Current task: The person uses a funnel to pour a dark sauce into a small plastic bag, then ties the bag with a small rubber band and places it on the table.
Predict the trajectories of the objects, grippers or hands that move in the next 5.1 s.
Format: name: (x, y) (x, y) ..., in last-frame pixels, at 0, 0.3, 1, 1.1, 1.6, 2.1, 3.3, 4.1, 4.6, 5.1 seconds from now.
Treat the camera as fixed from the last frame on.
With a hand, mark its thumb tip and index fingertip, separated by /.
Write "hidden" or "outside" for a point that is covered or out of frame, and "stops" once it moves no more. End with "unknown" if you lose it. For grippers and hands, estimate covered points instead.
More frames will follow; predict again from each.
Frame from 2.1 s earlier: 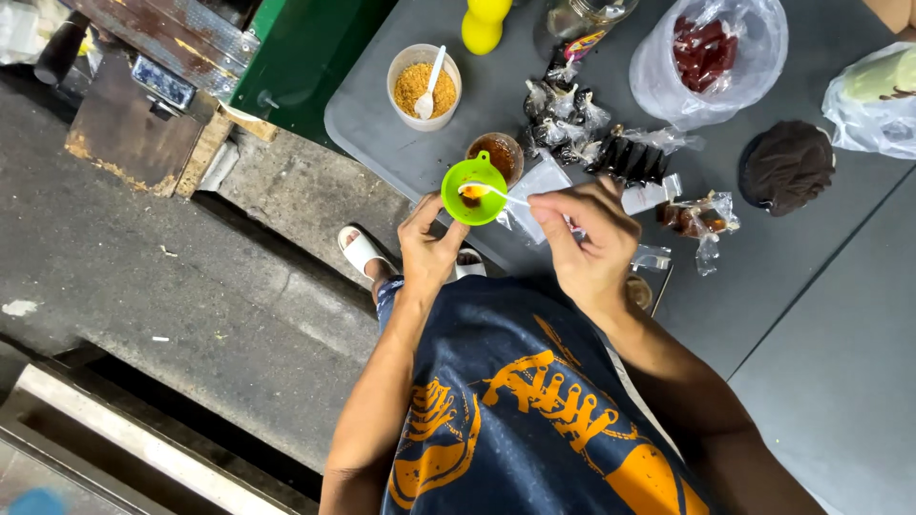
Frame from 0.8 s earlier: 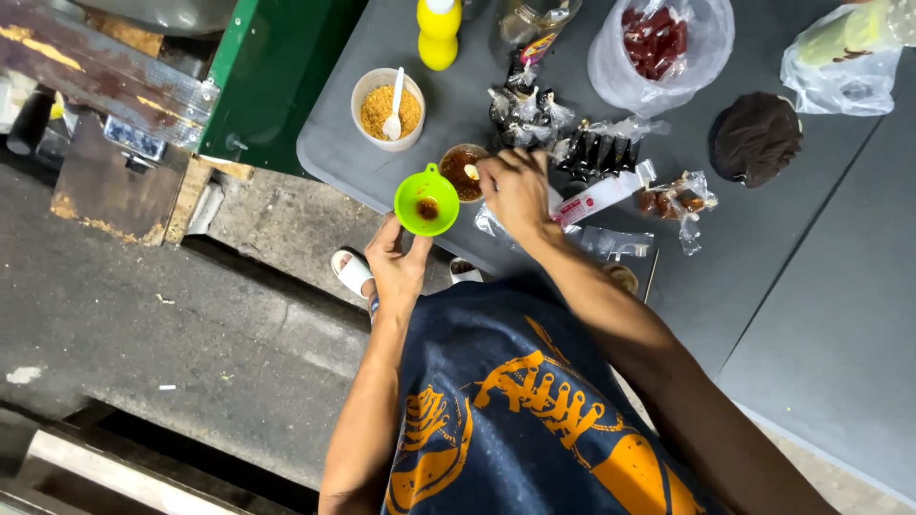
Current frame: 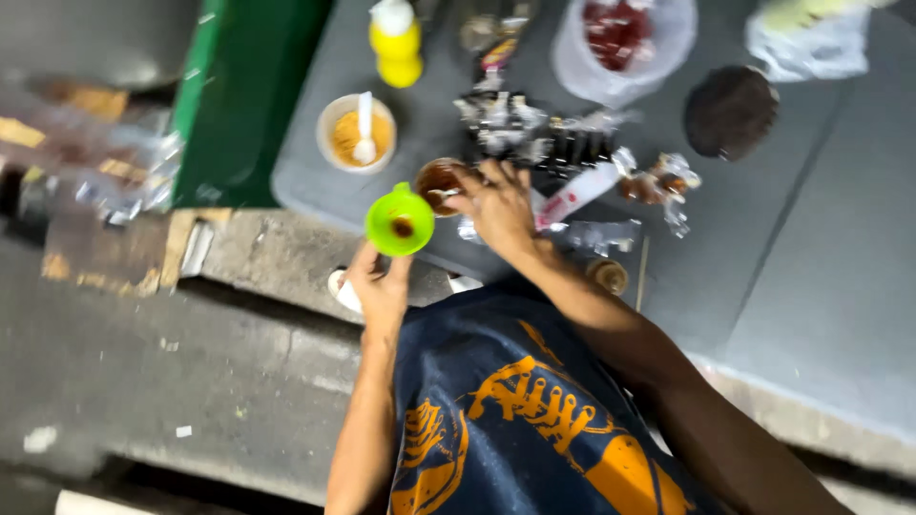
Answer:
green plastic funnel: (399, 223) (379, 230) (441, 227) (443, 230) (443, 233) (445, 239) (449, 256) (450, 267) (431, 228) (386, 162)
wooden skewer: hidden hidden (789, 212) (764, 196) (460, 224) (471, 241) (435, 256) (435, 273) (414, 191) (389, 92)
left hand: (407, 245)/(395, 236) (402, 251)/(394, 253) (440, 240)/(434, 230) (441, 239)/(433, 228) (435, 246)/(422, 230) (436, 253)/(424, 235) (442, 255)/(429, 239) (443, 261)/(429, 244) (444, 254)/(434, 245) (406, 215)/(417, 202)
right hand: (448, 200)/(452, 171) (725, 235)/(720, 236) (812, 191)/(809, 203) (768, 176)/(777, 196) (450, 224)/(455, 219) (464, 235)/(471, 238) (441, 248)/(435, 253) (439, 263)/(435, 273) (436, 235)/(433, 241) (379, 112)/(374, 108)

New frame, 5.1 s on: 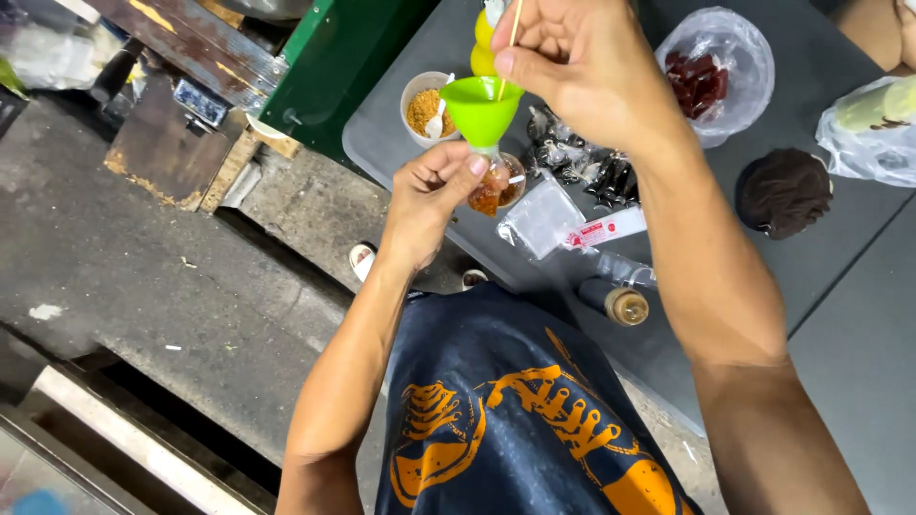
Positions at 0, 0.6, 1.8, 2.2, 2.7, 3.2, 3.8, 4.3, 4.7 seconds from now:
green plastic funnel: (481, 110) (491, 119) (489, 124) (492, 130) (490, 130) (484, 125) (474, 155) (429, 243) (412, 265)
wooden skewer: (511, 43) (508, 50) (520, 47) (521, 48) (523, 50) (545, 52) (577, 133) (535, 173) (510, 145)
small plastic bag with sauce: (485, 192) (486, 203) (482, 205) (484, 210) (483, 207) (482, 192) hidden hidden hidden
left hand: (483, 163)/(494, 157) (481, 173)/(492, 170) (478, 181)/(495, 171) (481, 184)/(495, 172) (482, 183)/(499, 178) (479, 176)/(494, 164) (470, 182)/(471, 178) (434, 265)/(435, 257) (414, 285)/(415, 280)
right hand: (495, 60)/(494, 52) (503, 43)/(496, 42) (500, 70)/(504, 61) (499, 79)/(506, 72) (497, 74)/(506, 70) (522, 61)/(529, 58) (563, 131)/(573, 119) (543, 176)/(548, 170) (507, 140)/(508, 141)

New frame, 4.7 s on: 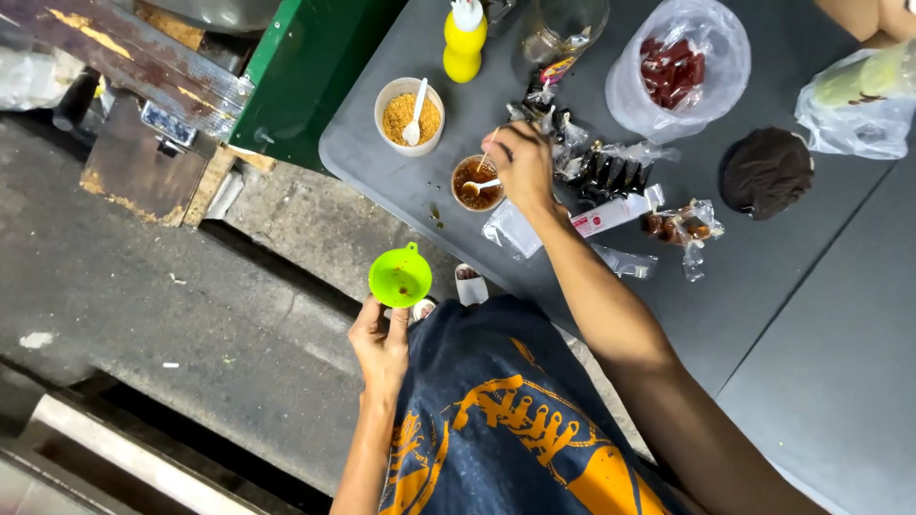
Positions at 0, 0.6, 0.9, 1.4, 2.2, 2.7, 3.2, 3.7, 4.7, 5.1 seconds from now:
green plastic funnel: (399, 278) (415, 275) (425, 299) (501, 328) (648, 314) (636, 313) (620, 307) stops
small plastic bag with sauce: hidden hidden hidden (457, 332) (551, 309) (556, 302) (563, 314) (507, 346) (356, 315) (419, 279)
left hand: (401, 301)/(402, 296) (392, 295)/(395, 286) (399, 294)/(404, 282) (469, 329)/(473, 325) (528, 320)/(531, 314) (532, 306)/(537, 301) (540, 313)/(544, 307) (437, 343)/(496, 314) (354, 354)/(404, 326) (411, 322)/(422, 344)
right hand: (485, 144)/(485, 146) (414, 319)/(424, 219) (396, 331)/(379, 274) (505, 361)/(484, 302) (652, 351)/(642, 291) (624, 333)/(661, 308) (648, 373)/(707, 337) (502, 320)/(512, 309) (347, 292)/(357, 299) (410, 245)/(424, 249)

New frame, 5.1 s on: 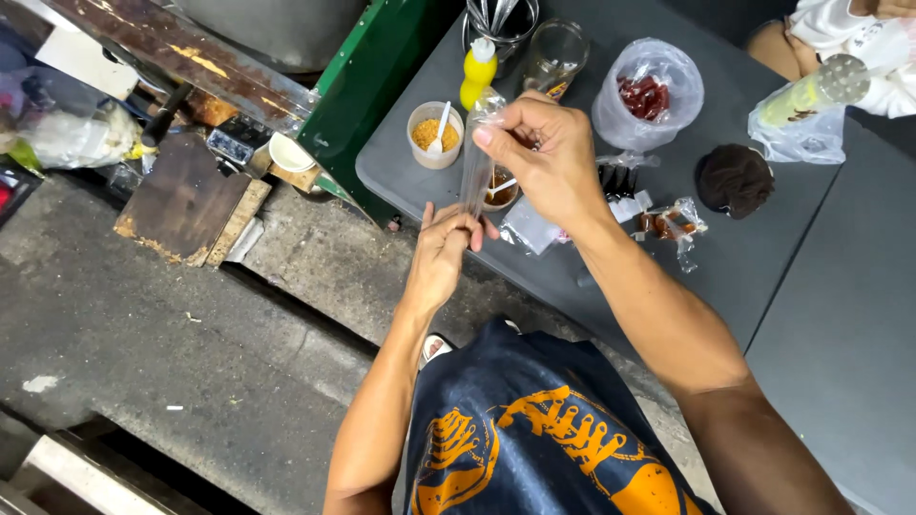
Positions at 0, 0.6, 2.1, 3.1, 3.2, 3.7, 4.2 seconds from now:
small plastic bag with sauce: (475, 179) (563, 189) (759, 249) (679, 213) (705, 223) (723, 275) (700, 248)
left hand: (462, 236)/(472, 253) (544, 205)/(547, 243) (770, 291)/(777, 318) (681, 213)/(675, 208) (738, 230)/(730, 230) (749, 281)/(726, 288) (726, 243)/(721, 250)
right hand: (476, 132)/(485, 137) (621, 115)/(682, 44) (774, 236)/(722, 244) (648, 247)/(637, 280) (645, 236)/(650, 262) (691, 239)/(699, 234) (645, 263)/(647, 266)

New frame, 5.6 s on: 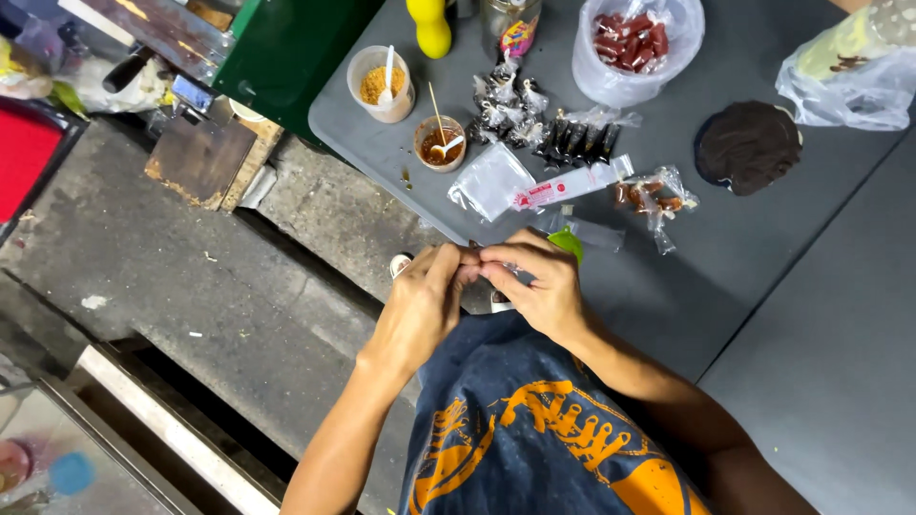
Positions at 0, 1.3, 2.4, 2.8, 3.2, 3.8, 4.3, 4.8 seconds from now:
small plastic bag with sauce: (471, 256) (474, 262) (468, 261) (486, 217) (497, 203) (515, 223) (550, 225) (548, 217)
left hand: (482, 269)/(477, 272) (462, 265)/(475, 253) (442, 255)/(444, 260) (425, 208)/(439, 192) (500, 226)/(480, 198) (509, 232)/(503, 204) (541, 222)/(539, 185) (541, 216)/(539, 211)
right hand: (483, 259)/(478, 256) (481, 250)/(483, 252) (499, 264)/(497, 263) (484, 216)/(478, 201) (504, 190)/(509, 187) (538, 221)/(534, 213) (561, 232)/(556, 208) (564, 230)/(570, 191)

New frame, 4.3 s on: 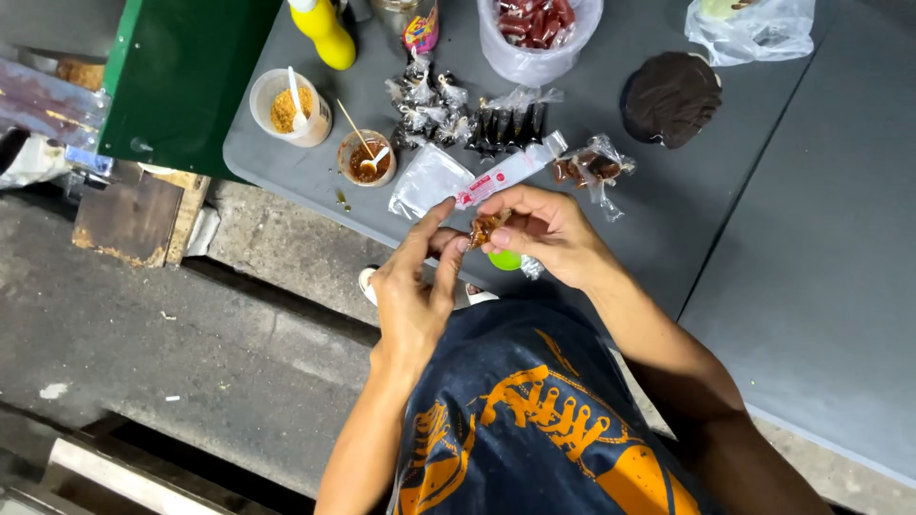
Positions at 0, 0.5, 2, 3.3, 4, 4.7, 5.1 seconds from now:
small plastic bag with sauce: (485, 229) (483, 219) (572, 194) stops
empty narrow clear plastic bag: (540, 217) (540, 217) (540, 217) (544, 185) (484, 273) (469, 283) (473, 280)
left hand: (466, 239)/(454, 201) (469, 227)/(466, 221) (400, 341)/(403, 350) (421, 297)/(418, 297) (449, 259)/(447, 253) (404, 269)/(409, 275) (400, 278)/(400, 278)
right hand: (492, 239)/(482, 215) (495, 237)/(492, 196) (604, 266)/(603, 268) (551, 196)/(548, 194) (516, 309)/(511, 311) (518, 291)/(523, 293) (535, 282)/(540, 277)

